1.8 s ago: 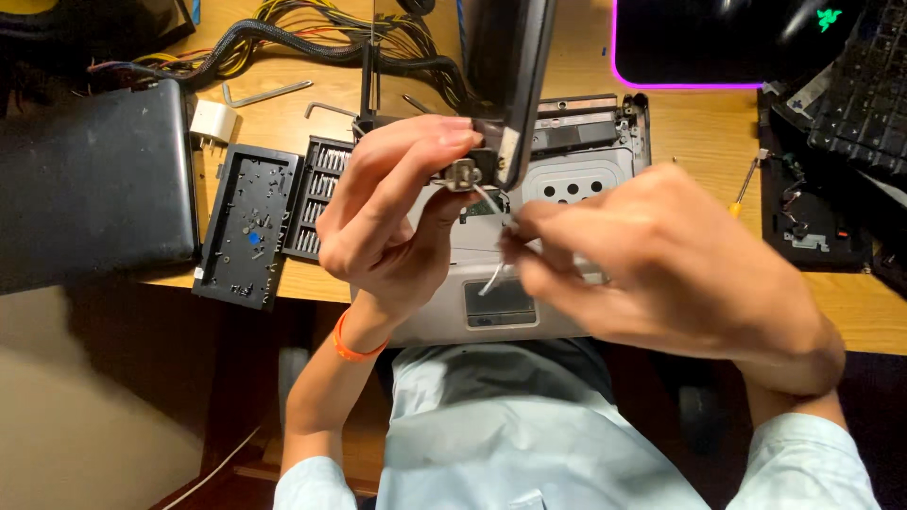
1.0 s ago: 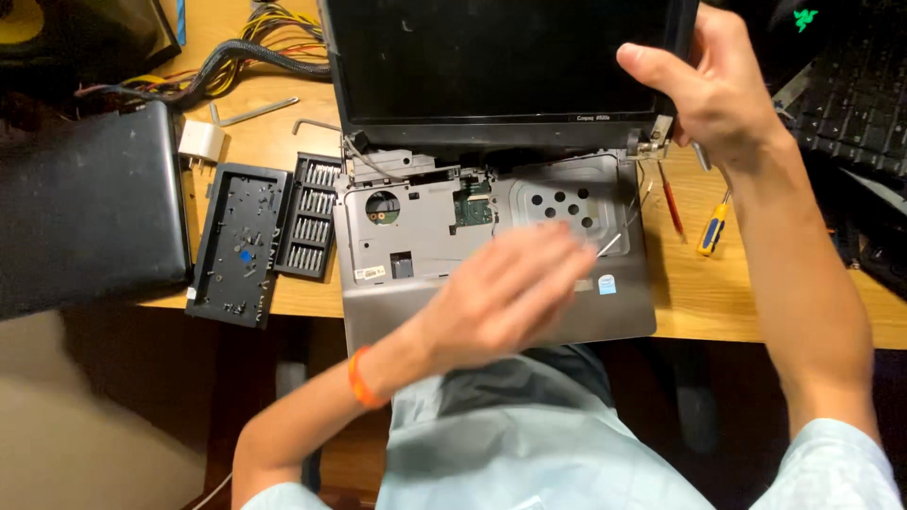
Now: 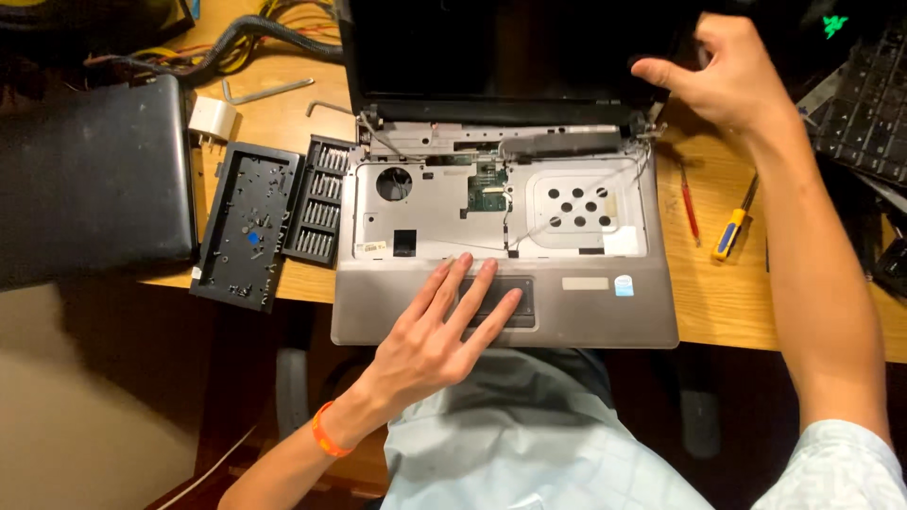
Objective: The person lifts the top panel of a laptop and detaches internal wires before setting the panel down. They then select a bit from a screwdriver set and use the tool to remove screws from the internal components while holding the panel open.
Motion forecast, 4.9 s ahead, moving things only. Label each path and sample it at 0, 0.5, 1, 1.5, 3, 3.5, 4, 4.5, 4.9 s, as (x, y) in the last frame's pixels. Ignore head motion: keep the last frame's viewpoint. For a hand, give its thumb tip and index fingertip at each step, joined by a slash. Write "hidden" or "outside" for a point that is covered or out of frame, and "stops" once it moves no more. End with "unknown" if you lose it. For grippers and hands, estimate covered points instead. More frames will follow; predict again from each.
gray laptop top panel with touchpad: (503, 244) (503, 244) (503, 244) (495, 235) (501, 193) (491, 197) (498, 218) (517, 233) (496, 272)
black laptop screen: (510, 50) (509, 43) (513, 37) outside (513, 33) stops
silver precision screwdriver: hidden hidden hidden hidden (726, 85) (790, 131) (687, 317) (756, 306) (682, 336)
left hand: (480, 321)/(513, 283) (473, 322)/(507, 284) (468, 315)/(504, 276) (476, 308)/(501, 269) (474, 244)/(489, 214) (462, 243)/(470, 216) (456, 265)/(467, 238) (474, 291)/(487, 260) (480, 345)/(473, 285)
right hand: (649, 72)/(700, 71) (635, 68)/(648, 56) (668, 60)/(673, 71) outside (687, 88)/(657, 75) (788, 110)/(848, 44) (693, 309)/(714, 295) (805, 306)/(784, 284) (705, 317)/(696, 306)

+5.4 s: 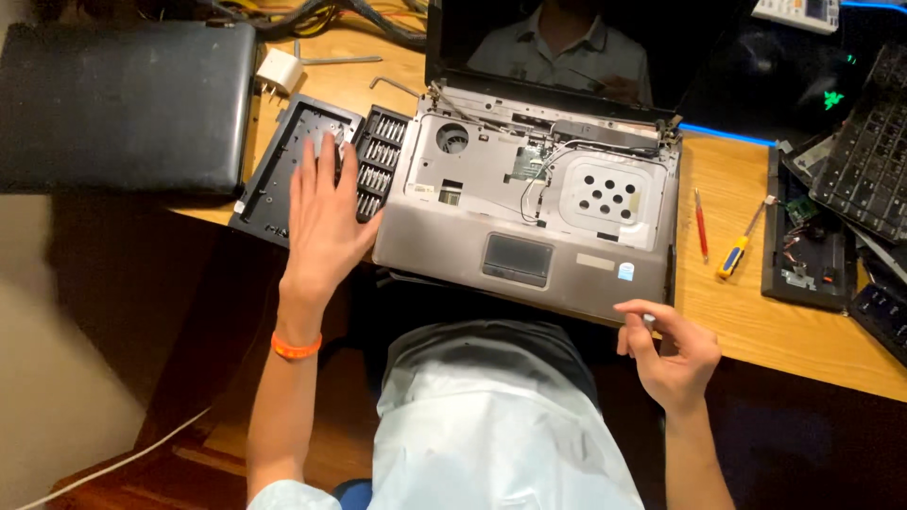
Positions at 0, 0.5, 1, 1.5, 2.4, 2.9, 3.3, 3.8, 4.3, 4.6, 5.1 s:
black screwdriver bit holder: (376, 163) (355, 167) (434, 155) (581, 213) (553, 231) (569, 248) (586, 263) (592, 272) (590, 273) (590, 274) (596, 281)
silver precision screwdriver: (648, 322) (647, 323) (650, 255) (631, 208) (679, 247) (683, 259) (681, 252) (683, 259) (685, 261) (674, 283) (695, 274)
left hand: (384, 209)/(346, 144) (370, 207)/(333, 162) (451, 208)/(401, 151) (583, 279)/(540, 202) (559, 279)/(528, 207) (567, 297)/(536, 222) (574, 305)/(562, 231) (584, 324)/(559, 242) (579, 318)/(566, 242) (576, 320)/(560, 247) (576, 326)/(565, 248)
right hand: (632, 313)/(624, 307) (630, 314)/(623, 308) (632, 254)/(613, 249) (600, 211)/(587, 203) (695, 207)/(634, 217) (631, 236)/(630, 221) (634, 232)/(629, 214) (632, 237)/(634, 222) (632, 242)/(635, 226) (613, 269)/(618, 250) (633, 259)/(640, 238)

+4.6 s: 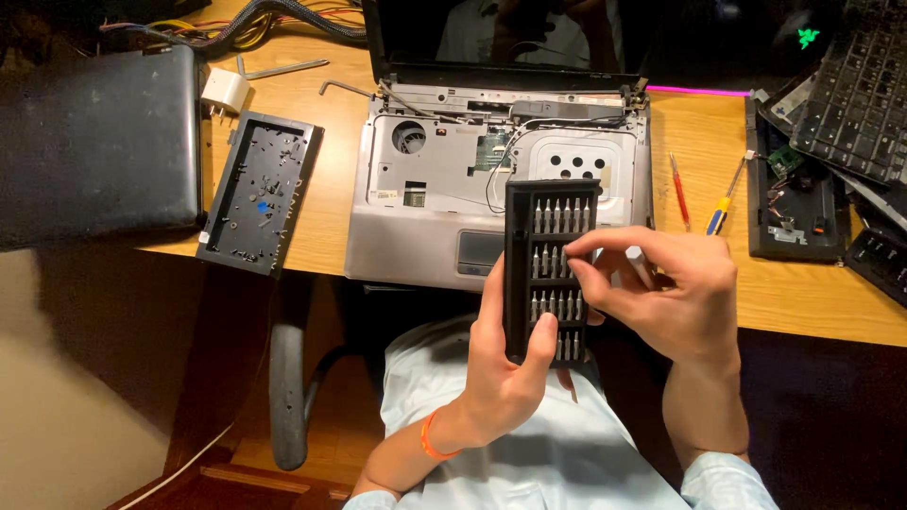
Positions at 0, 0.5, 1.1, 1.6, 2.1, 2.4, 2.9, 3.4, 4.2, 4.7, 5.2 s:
black screwdriver bit holder: (550, 272) (558, 278) (561, 281) (571, 277) (592, 256) (598, 259) (570, 283) (556, 275) (410, 214) (291, 200) (330, 214)
silver precision screwdriver: (641, 266) (661, 254) (668, 258) (675, 257) (696, 260) (700, 250) (688, 295) (745, 328) (788, 347) (778, 352) (749, 351)
small metal screwdriver bit: hidden hidden hidden hidden hidden hidden hidden (641, 302) (677, 335) (666, 342) (633, 340)
left hand: (548, 316)/(524, 243) (549, 322)/(530, 243) (558, 328)/(530, 251) (566, 327)/(528, 254) (563, 314)/(561, 264) (565, 316)/(571, 263) (572, 329)/(524, 272) (563, 323)/(514, 260) (427, 254)/(376, 198) (278, 217)/(246, 183) (292, 215)/(283, 192)
right hand: (580, 259)/(581, 240) (599, 246)/(602, 225) (607, 246)/(612, 224) (608, 244)/(617, 224) (619, 241)/(637, 221) (625, 246)/(637, 227) (592, 275)/(614, 261) (643, 280)/(720, 263) (677, 333)/(722, 325) (688, 336)/(712, 326) (681, 341)/(690, 328)

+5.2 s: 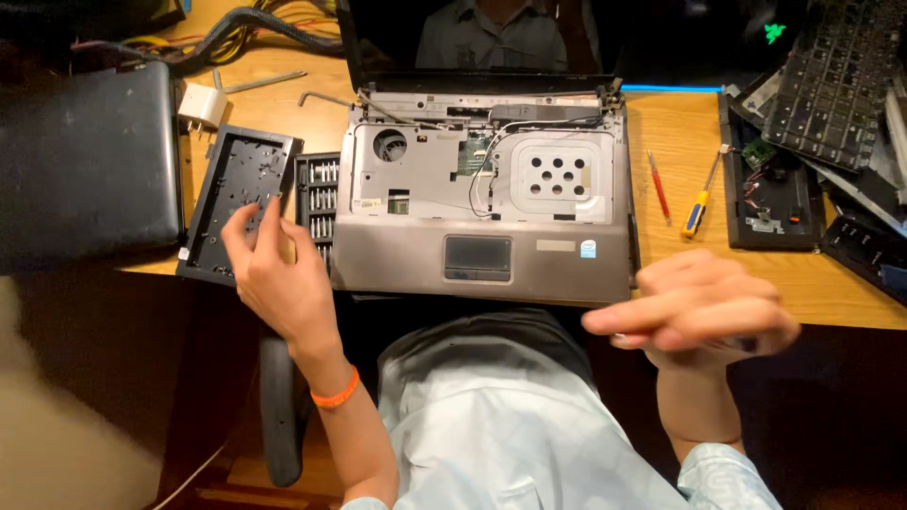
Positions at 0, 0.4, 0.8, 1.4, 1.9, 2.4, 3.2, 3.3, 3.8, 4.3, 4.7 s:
silver precision screwdriver: (737, 343) (546, 245) (543, 229) (547, 236) (566, 263) (571, 194) (569, 192) (570, 193) (570, 206) stops
small metal screwdriver bit: (624, 336) (586, 302) (554, 274) (521, 244) (524, 230) (511, 210) (505, 206) (505, 207) (510, 216) (506, 209) (503, 206)
left hand: (285, 221)/(275, 199) (501, 279)/(513, 247) (513, 273)/(516, 254) (509, 252)/(511, 240) (516, 233)/(517, 230) (506, 218)/(508, 210) (495, 211)/(501, 200) (494, 211)/(500, 200) (500, 224)/(504, 214) (486, 214)/(492, 203) (487, 212)/(493, 201)
right hand: (670, 335)/(679, 322) (517, 269)/(523, 251) (522, 260)/(531, 231) (547, 246)/(508, 233) (545, 238)/(511, 236) (579, 178)/(550, 198) (557, 201)/(551, 194) (555, 203)/(549, 195) (559, 215)/(551, 205) stops

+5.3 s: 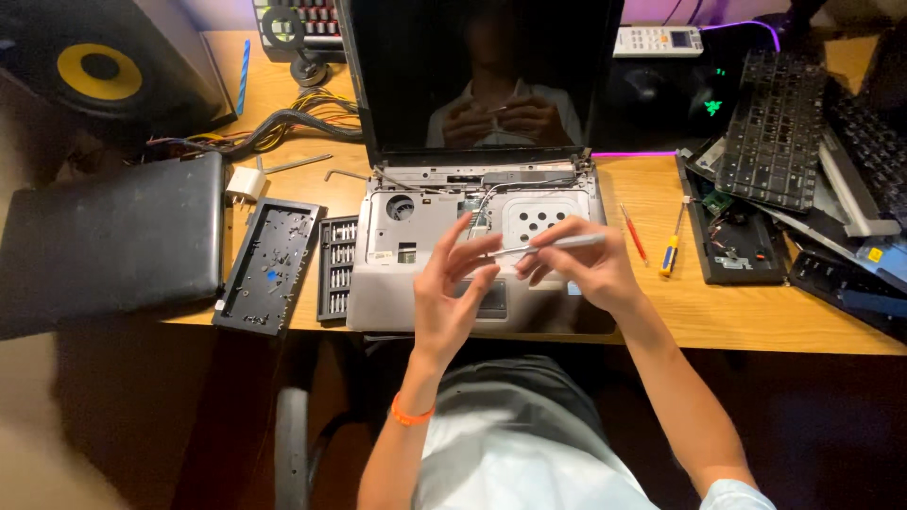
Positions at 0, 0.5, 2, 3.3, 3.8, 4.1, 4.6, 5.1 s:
gray laptop top panel with touchpad: (480, 246) (480, 246) (459, 199) (467, 190) (467, 188) (479, 197) (480, 185) (480, 188)
silver precision screwdriver: (553, 245) (655, 198) (549, 260) (528, 249) (519, 252) (521, 249) (525, 246) (536, 245)
small metal screwdriver bit: (492, 255) (592, 222) hidden hidden hidden hidden hidden hidden
left hand: (500, 272)/(479, 219) (498, 329)/(518, 287) (346, 230)/(315, 192) (338, 181)/(320, 175) (327, 204)/(314, 194) (468, 288)/(481, 262) (501, 235)/(497, 214) (504, 230)/(497, 213)
right hand: (543, 255)/(535, 246) (649, 198)/(637, 202) (542, 245)/(540, 246) (528, 247)/(527, 239) (525, 248)/(523, 244) (534, 247)/(536, 238) (525, 249)/(526, 240) (525, 246)/(527, 244)

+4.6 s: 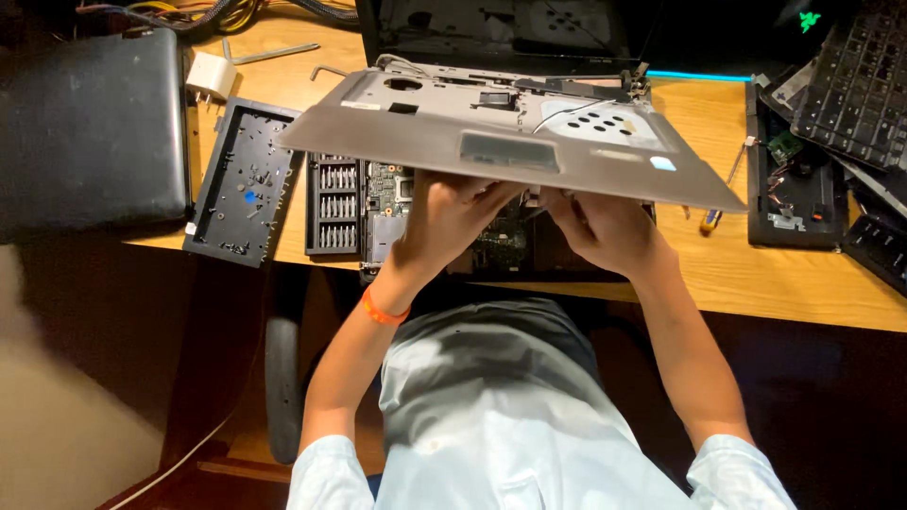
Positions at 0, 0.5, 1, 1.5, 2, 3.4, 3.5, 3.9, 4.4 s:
gray laptop top panel with touchpad: (507, 123) (509, 125) (509, 126) (509, 126) (508, 120) (498, 109) stops
left hand: (522, 186)/(519, 161) (527, 180)/(522, 160) (528, 183)/(524, 163) (543, 199)/(535, 163) (554, 199)/(555, 173) (544, 187)/(548, 160) (537, 188)/(548, 167) (538, 182)/(545, 165) (547, 185)/(547, 160)
right hand: (543, 203)/(545, 193) (544, 200)/(545, 198) (543, 202)/(544, 191) (547, 208)/(545, 189) (543, 213)/(553, 213) (527, 199)/(524, 193) (525, 198)/(522, 192) (525, 201)/(520, 187) (518, 206)/(515, 187)

